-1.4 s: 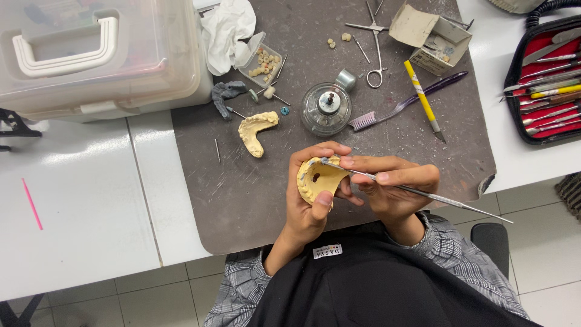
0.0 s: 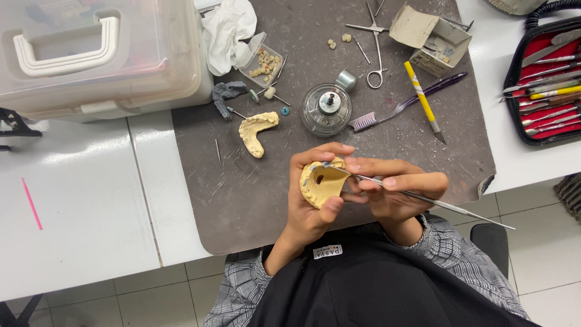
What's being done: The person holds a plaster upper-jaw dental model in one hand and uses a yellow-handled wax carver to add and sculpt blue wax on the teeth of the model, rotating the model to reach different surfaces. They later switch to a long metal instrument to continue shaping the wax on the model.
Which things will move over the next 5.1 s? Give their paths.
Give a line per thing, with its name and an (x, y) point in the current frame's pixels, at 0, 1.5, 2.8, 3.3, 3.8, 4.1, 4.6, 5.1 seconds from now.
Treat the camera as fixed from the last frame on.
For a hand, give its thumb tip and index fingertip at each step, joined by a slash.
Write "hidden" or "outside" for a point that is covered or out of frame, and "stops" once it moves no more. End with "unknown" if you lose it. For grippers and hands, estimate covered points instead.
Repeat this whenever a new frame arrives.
long metal wax carving instrument: (419, 197) (397, 203) (411, 193) (402, 198) (397, 203) (395, 203) (395, 204) (407, 189)
left hand: (340, 199)/(327, 157) (346, 203)/(327, 154) (293, 182)/(324, 152) (292, 184)/(323, 153) (293, 182)/(324, 155) (293, 183)/(324, 155) (294, 182)/(324, 154) (292, 178)/(326, 159)
right hand: (371, 183)/(398, 173) (352, 184)/(379, 177) (356, 175)/(376, 169) (349, 182)/(365, 173) (347, 180)/(365, 175) (347, 179)/(365, 176) (350, 182)/(367, 177) (358, 177)/(371, 169)

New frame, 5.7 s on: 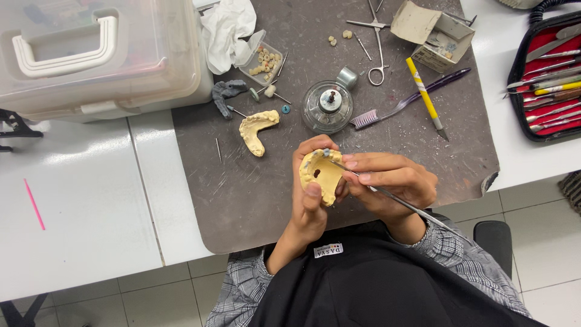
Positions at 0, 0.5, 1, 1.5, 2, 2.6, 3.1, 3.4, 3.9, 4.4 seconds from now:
yellow plaster upper-jaw dental model: (321, 174) (313, 168) (301, 159) (308, 162) (315, 172) (318, 178) (313, 174) (311, 173) (306, 172) (303, 172)
long metal wax carving instrument: (403, 203) (415, 172) (403, 145) (395, 165) (401, 169) (430, 165) (431, 189) (423, 191) (422, 200) (418, 193)
left hand: (313, 184)/(324, 143) (285, 178)/(305, 127) (271, 195)/(273, 122) (286, 199)/(285, 129) (353, 203)/(287, 149) (327, 169)/(310, 155) (319, 172)/(313, 157) (318, 170)/(310, 157) (310, 166)/(307, 144) (307, 165)/(303, 145)
right hand: (346, 176)/(367, 171) (370, 155)/(380, 146) (377, 124)/(387, 117) (363, 154)/(368, 144) (367, 166)/(380, 151) (382, 167)/(404, 152) (378, 181)/(397, 168) (366, 184)/(380, 175) (374, 186)/(390, 174) (368, 185)/(382, 174)

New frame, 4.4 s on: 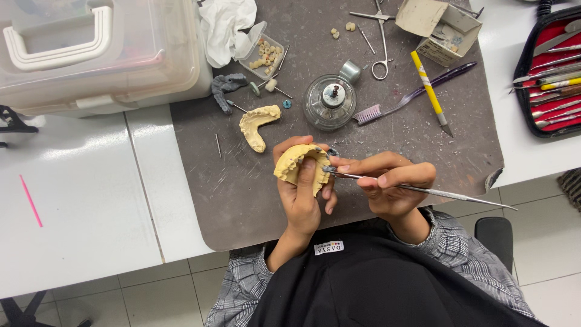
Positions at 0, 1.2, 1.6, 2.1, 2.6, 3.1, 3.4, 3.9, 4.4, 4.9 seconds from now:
yellow plaster upper-jaw dental model: (303, 168) (306, 166) (312, 167) (314, 166) (314, 165) (315, 164) (315, 168) (312, 169) (306, 170) (305, 169)
long metal wax carving instrument: (419, 189) (422, 191) (427, 182) (422, 188) (422, 185) (423, 181) (431, 169) (428, 181) (432, 193) (427, 200)
left hand: (307, 160)/(304, 141) (310, 160)/(306, 140) (303, 179)/(309, 134) (305, 187)/(314, 129) (303, 183)/(315, 131) (307, 182)/(319, 131) (299, 186)/(318, 132) (296, 186)/(315, 139) (273, 175)/(307, 138) (273, 177)/(305, 138)
right hand: (369, 181)/(383, 170) (367, 180)/(378, 170) (373, 172)/(395, 161) (359, 177)/(376, 169) (360, 177)/(373, 169) (357, 176)/(372, 168) (370, 168)/(389, 157) (365, 177)/(380, 168) (376, 180)/(389, 174) (368, 187)/(377, 183)

